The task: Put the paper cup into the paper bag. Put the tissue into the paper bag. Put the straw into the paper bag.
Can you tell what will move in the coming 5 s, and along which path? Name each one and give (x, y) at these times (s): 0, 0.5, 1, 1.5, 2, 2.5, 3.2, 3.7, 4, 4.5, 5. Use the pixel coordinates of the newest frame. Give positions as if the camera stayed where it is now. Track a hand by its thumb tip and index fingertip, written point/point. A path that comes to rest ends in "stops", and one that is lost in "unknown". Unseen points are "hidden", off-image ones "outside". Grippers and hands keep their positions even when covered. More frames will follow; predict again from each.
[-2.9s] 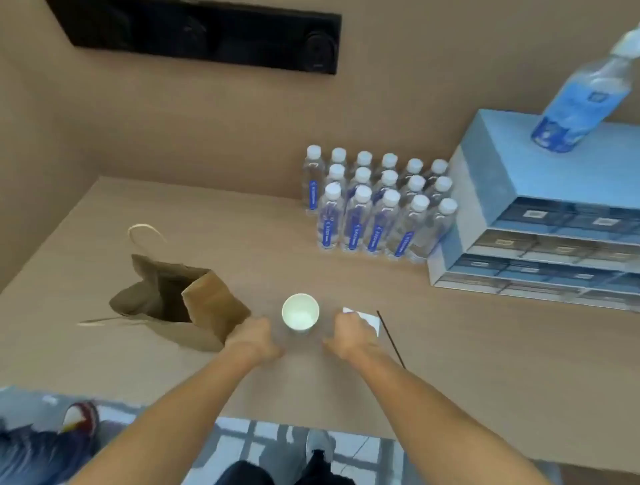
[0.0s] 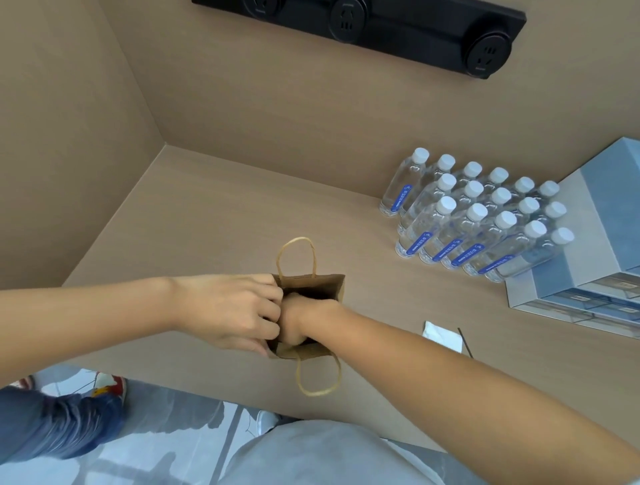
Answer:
white tissue: (443, 337) (443, 337) (439, 339) (409, 329) (298, 294) (305, 308) (313, 324) stops
thin dark straw: (468, 349) (468, 349) (468, 349) (468, 349) (468, 349) (468, 349) (464, 342) (469, 353) (447, 376) (424, 278) (328, 291)

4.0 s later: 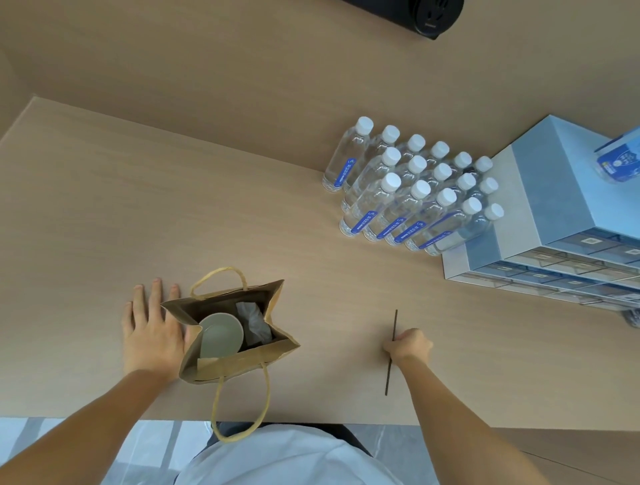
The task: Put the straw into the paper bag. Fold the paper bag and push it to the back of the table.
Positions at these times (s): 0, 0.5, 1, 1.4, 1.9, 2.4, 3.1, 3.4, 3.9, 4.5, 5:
brown paper bag with handles: (231, 332) (231, 332) (231, 332) (231, 332) (231, 332) (230, 341) (228, 339) (230, 338) (259, 257) (267, 132) (257, 149)
thin dark straw: (391, 352) (372, 281) (259, 297) hidden hidden hidden hidden hidden hidden hidden hidden
left hand: (185, 329)/(170, 291) (186, 319)/(171, 291) (187, 311)/(172, 289) (191, 320)/(173, 291) (167, 378)/(194, 339) (168, 351)/(177, 353) (220, 346)/(220, 340) (199, 335)/(201, 329) (227, 239)/(234, 232) (232, 85)/(241, 84) (226, 115)/(233, 117)
right hand: (391, 348)/(394, 349) (364, 291)/(375, 281) (257, 303)/(249, 299) (244, 289)/(235, 289) (289, 358)/(260, 328) (294, 331)/(291, 334) (236, 340)/(241, 338) (263, 334)/(260, 333) (293, 248)/(288, 257) (302, 119)/(298, 122) (287, 142)/(288, 145)

